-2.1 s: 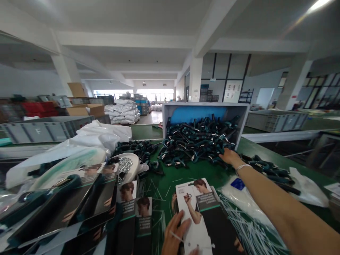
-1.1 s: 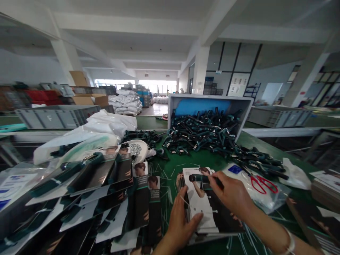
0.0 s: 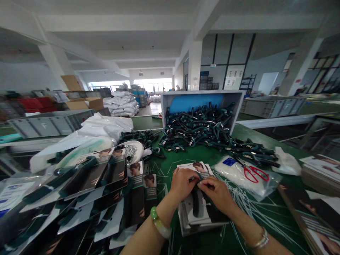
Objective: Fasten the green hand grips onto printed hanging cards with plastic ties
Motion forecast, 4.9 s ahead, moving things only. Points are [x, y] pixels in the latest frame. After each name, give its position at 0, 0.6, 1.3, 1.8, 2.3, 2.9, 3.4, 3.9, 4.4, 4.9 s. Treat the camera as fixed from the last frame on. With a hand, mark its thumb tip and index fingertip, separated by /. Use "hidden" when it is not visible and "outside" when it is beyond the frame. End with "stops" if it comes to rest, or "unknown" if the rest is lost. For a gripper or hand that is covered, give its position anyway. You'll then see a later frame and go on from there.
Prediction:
left hand: [197, 178]/[200, 179] [194, 182]/[199, 182] [195, 180]/[198, 181] [197, 184]/[198, 179] [198, 186]/[195, 182] [190, 179]/[188, 176] [184, 202]/[186, 200] [183, 202]/[190, 199] stops
right hand: [199, 184]/[199, 188] [198, 184]/[198, 189] [198, 183]/[197, 181] [197, 181]/[193, 182] [204, 198]/[200, 202] [211, 212]/[209, 212] [195, 200]/[192, 199] [196, 199]/[191, 198] stops

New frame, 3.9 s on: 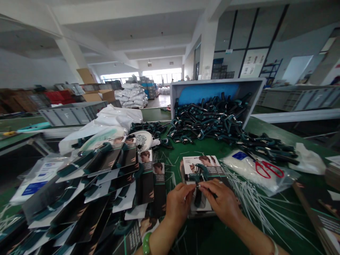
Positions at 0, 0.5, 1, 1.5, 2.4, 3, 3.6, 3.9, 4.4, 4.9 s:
dark green hand grip: [201, 178] [201, 178] [201, 178] [200, 177] [195, 175] [198, 179] [205, 182] [204, 183] [202, 183] [205, 181]
printed hanging card: [205, 184] [205, 184] [205, 184] [204, 184] [200, 182] [203, 185] [210, 190] [209, 191] [207, 190] [211, 190]
red-handled scissors: [264, 166] [264, 166] [264, 166] [264, 166] [264, 166] [264, 166] [264, 166] [264, 166] [258, 166] [245, 188]
white plastic zip tie: [197, 184] [197, 184] [197, 186] [199, 188] [192, 184] [199, 196] [201, 200] [203, 200] hidden hidden
left hand: [190, 190]/[197, 187] [191, 190]/[196, 188] [191, 190]/[197, 189] [196, 192]/[200, 190] [191, 188]/[193, 181] [196, 201]/[197, 185] [197, 195]/[191, 189] [196, 194]/[190, 194] [194, 196]/[189, 193] [203, 194]/[201, 191]
right hand: [203, 188]/[199, 186] [203, 187]/[198, 184] [202, 187]/[197, 185] [200, 192]/[197, 185] [200, 185]/[198, 187] [209, 197]/[209, 203] [207, 206]/[207, 210] [209, 206]/[210, 211] [262, 166]/[262, 169] [247, 191]/[237, 175]

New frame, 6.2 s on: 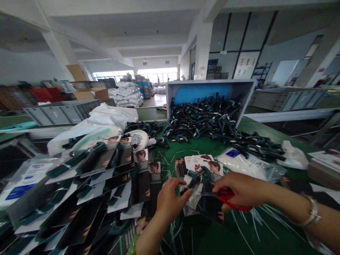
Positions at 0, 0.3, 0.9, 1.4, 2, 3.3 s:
red-handled scissors: [222, 196] [211, 195] [215, 190] [218, 189] [211, 186] [207, 186]
left hand: [189, 189]/[184, 183] [189, 192]/[187, 188] [192, 196]/[191, 190] [189, 190]/[189, 186] stops
right hand: [227, 213]/[218, 202] [215, 208]/[205, 195] [222, 206]/[210, 196] [227, 208]/[212, 196] [218, 205]/[208, 189] [213, 203]/[205, 189]

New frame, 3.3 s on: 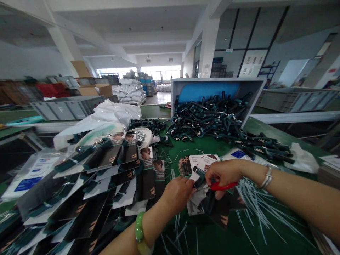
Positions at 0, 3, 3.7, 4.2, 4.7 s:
dark green hand grip: [204, 179] [90, 156] stops
printed hanging card: [209, 189] [93, 163] stops
red-handled scissors: [215, 186] [275, 168] stops
printed hanging card: hidden [215, 183] [204, 179] [209, 180] [208, 180]
white plastic zip tie: hidden [249, 152] [222, 184] [212, 181] [213, 180]
left hand: [194, 190]/[193, 185] [148, 174]/[148, 168] [192, 177]/[188, 176] [207, 175]/[203, 175] [205, 176]/[201, 165]
right hand: [221, 204]/[211, 189] [248, 151]/[245, 156] [223, 168]/[223, 173] [220, 185]/[219, 188] [229, 187]/[222, 189]

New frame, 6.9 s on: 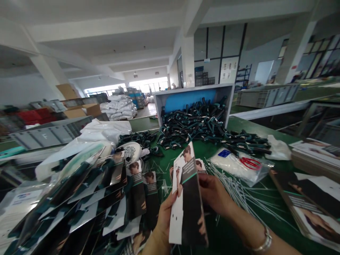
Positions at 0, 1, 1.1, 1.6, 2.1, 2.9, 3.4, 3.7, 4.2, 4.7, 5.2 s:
printed hanging card: [187, 198] [171, 196] [170, 195] [197, 192] [199, 190] [199, 190] [192, 179] [192, 185] [194, 185] [194, 187] [189, 184]
white plastic zip tie: hidden [179, 187] [178, 187] hidden hidden [194, 176] hidden hidden hidden [189, 166] [185, 165]
white plastic zip tie: hidden hidden hidden hidden hidden hidden [225, 182] [229, 186] [240, 197] [213, 191] [203, 184]
right hand: [190, 183]/[186, 184] [185, 193]/[178, 192] [185, 193]/[178, 191] [193, 177]/[187, 177] unknown

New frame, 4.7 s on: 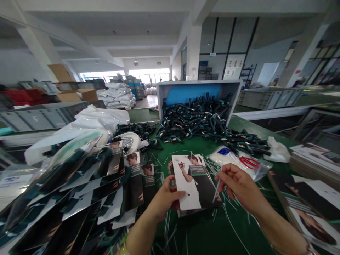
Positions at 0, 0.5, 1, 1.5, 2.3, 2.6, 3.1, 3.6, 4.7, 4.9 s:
printed hanging card: [194, 182] [190, 180] [190, 179] [194, 182] [200, 192] [197, 187] [193, 180] [193, 179] [200, 167] [199, 167]
white plastic zip tie: [217, 188] [207, 181] [209, 179] [205, 175] [201, 171] [201, 180] [203, 195] [198, 190] [207, 177] [206, 178]
left hand: [188, 192]/[180, 179] [186, 189]/[180, 179] [183, 185]/[179, 178] [183, 188]/[181, 180] [183, 192]/[185, 182] [182, 187]/[183, 179] [184, 185]/[182, 180] [191, 185]/[186, 178] [207, 176]/[205, 181] [206, 177]/[204, 182]
right hand: [217, 171]/[220, 175] [210, 172]/[213, 176] [206, 177]/[209, 181] [204, 172]/[207, 175] [201, 167]/[204, 169] [199, 185]/[198, 187] [205, 196]/[199, 195] [207, 203]/[199, 190] [214, 184]/[209, 182] [213, 183]/[209, 181]

